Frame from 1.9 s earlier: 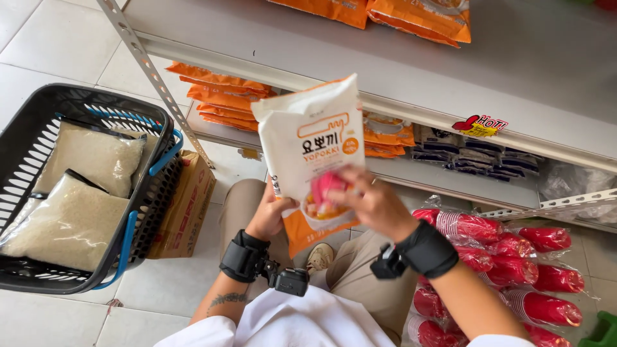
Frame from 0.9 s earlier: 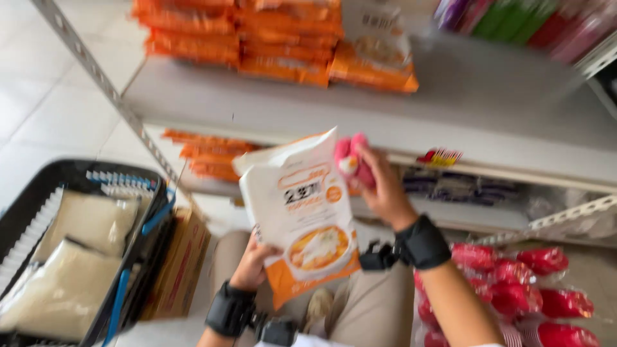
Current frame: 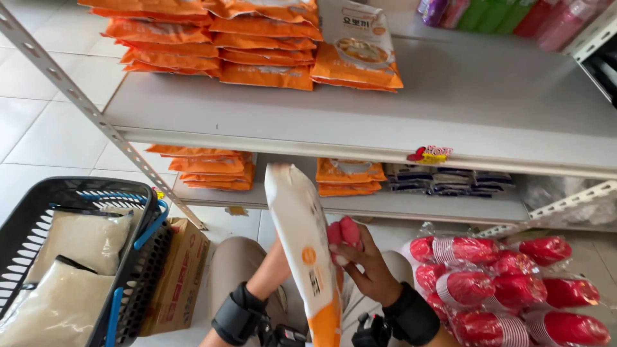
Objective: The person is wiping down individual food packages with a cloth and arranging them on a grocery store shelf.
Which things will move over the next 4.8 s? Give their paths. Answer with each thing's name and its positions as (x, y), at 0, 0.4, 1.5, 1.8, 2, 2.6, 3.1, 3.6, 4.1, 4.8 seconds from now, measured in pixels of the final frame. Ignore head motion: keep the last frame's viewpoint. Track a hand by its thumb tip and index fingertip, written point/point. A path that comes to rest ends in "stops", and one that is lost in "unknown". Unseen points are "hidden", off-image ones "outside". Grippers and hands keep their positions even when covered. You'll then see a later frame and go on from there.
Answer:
pink cloth: (344, 236) (348, 225) (312, 191) (357, 162) (354, 190) (310, 264) (331, 165) (318, 238) (457, 106) (456, 115)
white and orange Yopokki packet: (307, 251) (318, 238) (323, 242) (321, 234) (293, 205) (269, 175) (320, 228) (307, 210) (316, 192) (389, 144)
left hand: (312, 245)/(305, 218) (286, 241)/(321, 229) (321, 270)/(323, 243) (309, 273)/(316, 247) (285, 250)/(289, 227) (277, 226)/(277, 200) (312, 267)/(316, 237) (302, 252)/(306, 222) (304, 227)/(302, 201) (391, 162)/(394, 119)
right hand: (345, 261)/(332, 243) (343, 247)/(332, 225) (325, 211)/(314, 174) (370, 181)/(356, 150) (363, 208)/(361, 176) (315, 277)/(308, 282) (351, 182)/(330, 164) (335, 241)/(311, 243) (455, 125)/(460, 101) (377, 201)/(377, 187)

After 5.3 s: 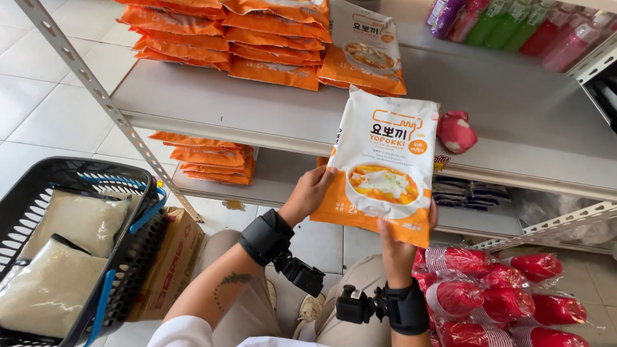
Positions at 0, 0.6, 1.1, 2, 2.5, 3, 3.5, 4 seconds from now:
white and orange Yopokki packet: (382, 166) (379, 167) (416, 140) (371, 63) (373, 64) (392, 97) stops
white and orange Yopokki packet: (363, 177) (363, 177) (363, 177) (363, 177) (363, 177) (363, 177) (363, 177) (341, 183)
left hand: (334, 169)/(336, 172) (333, 184)/(326, 165) (367, 180)/(380, 157) (369, 104)/(369, 54) (359, 88)/(355, 62) (365, 109)/(375, 96) (324, 201)/(326, 194) (311, 191)/(316, 193)
right hand: (385, 220)/(410, 202) (379, 236)/(401, 205) (420, 219)/(427, 190) (380, 112)/(381, 63) (370, 103)/(362, 60) unknown

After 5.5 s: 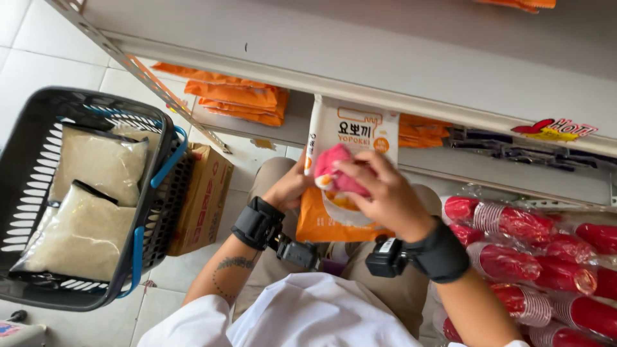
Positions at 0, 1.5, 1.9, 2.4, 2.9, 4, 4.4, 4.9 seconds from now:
pink cloth: (336, 171) (398, 155) (385, 197) (383, 143) (372, 200) (414, 218) (431, 224) (431, 247)
white and orange Yopokki packet: (347, 169) (356, 169) (361, 162) (385, 192) (370, 180) (361, 183) (419, 241) (453, 273)
left hand: (324, 183)/(321, 137) (310, 194)/(316, 158) (323, 172)/(324, 149) (342, 191)/(347, 166) (329, 187)/(334, 161) (332, 206)/(319, 155) (369, 235)/(378, 191) (371, 238)/(386, 198)
right hand: (351, 191)/(343, 160) (395, 177)/(403, 148) (393, 212)/(383, 202) (387, 165)/(379, 145) (386, 213)/(369, 197) (387, 228)/(395, 184) (413, 263)/(417, 223) (410, 271)/(416, 243)

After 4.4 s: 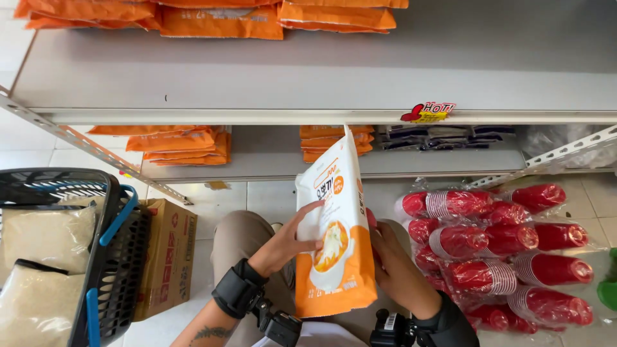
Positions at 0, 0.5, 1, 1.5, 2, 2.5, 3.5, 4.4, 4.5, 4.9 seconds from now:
pink cloth: (371, 222) (383, 259) (322, 251) (260, 266) (244, 274) (333, 137) (268, 299) (306, 208) (344, 145) (466, 77)
white and orange Yopokki packet: (335, 227) (328, 213) (299, 204) (299, 198) (305, 199) (309, 203) (257, 142) (290, 144) (321, 156) (321, 133)
left hand: (323, 247)/(323, 205) (321, 247)/(328, 208) (248, 205)/(307, 204) (256, 221)/(303, 210) (290, 258)/(305, 215) (281, 263)/(302, 217) (257, 210)/(274, 168) (290, 221)/(307, 177) (314, 224)/(328, 182) (338, 202)/(348, 165)
right hand: (367, 262)/(360, 224) (360, 267)/(352, 238) (338, 241)/(306, 239) (301, 234)/(272, 218) (300, 231)/(260, 214) (350, 141)/(339, 102) (295, 274)/(274, 278) (343, 202)/(314, 190) (374, 159)/(360, 119) (469, 94)/(472, 51)

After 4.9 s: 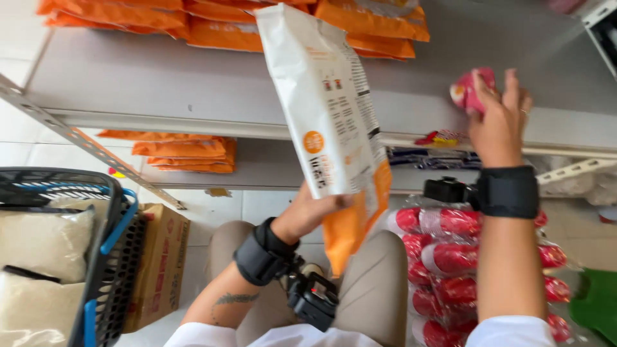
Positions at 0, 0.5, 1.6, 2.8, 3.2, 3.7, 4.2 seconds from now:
pink cloth: (472, 92) (534, 47) stops
white and orange Yopokki packet: (330, 135) (444, 96) (397, 2) (340, 31) (375, 45) hidden hidden
white and orange Yopokki packet: (355, 140) (355, 140) (355, 140) (355, 140) (355, 140) (355, 140) (335, 163)
left hand: (344, 203)/(353, 167) (482, 156)/(450, 64) (357, 29)/(380, 13) (314, 52)/(318, 47) (344, 30)/(349, 21) (388, 117)/(392, 116) (293, 162)/(294, 162)
right hand: (466, 107)/(474, 68) (420, 223)/(439, 154) (423, 64)/(475, 1) unknown

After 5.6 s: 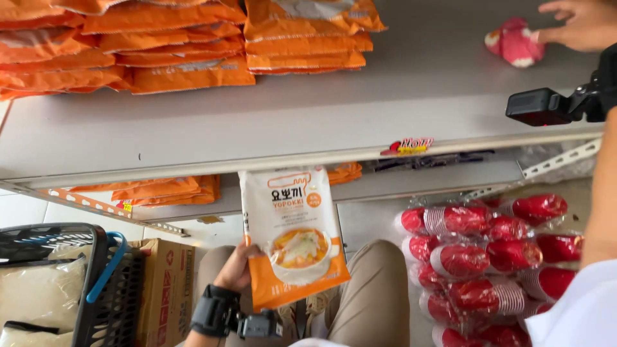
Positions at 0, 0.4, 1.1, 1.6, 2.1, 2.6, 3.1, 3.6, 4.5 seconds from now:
pink cloth: (516, 43) (504, 34) (377, 166) (286, 218) (261, 246) (268, 187) (273, 196) (299, 223) (283, 232)
white and orange Yopokki packet: (292, 236) (297, 235) (302, 234) (309, 246) (290, 240) (289, 250) (287, 249) (264, 232) (302, 241)
left hand: (262, 254)/(269, 231) (268, 256)/(275, 234) (271, 259)/(281, 234) (277, 276)/(282, 233) (267, 275)/(263, 225) (262, 289)/(263, 228) (262, 290)/(264, 230) (242, 278)/(242, 241) (273, 250)/(281, 230)
right hand: (528, 41)/(544, 10) (512, 55)/(532, 19) (404, 168)/(382, 128) (311, 226)/(284, 212) (288, 251)/(264, 238) (291, 189)/(271, 167) (299, 193)/(278, 175) (328, 217)/(317, 201) (307, 236)/(279, 231)

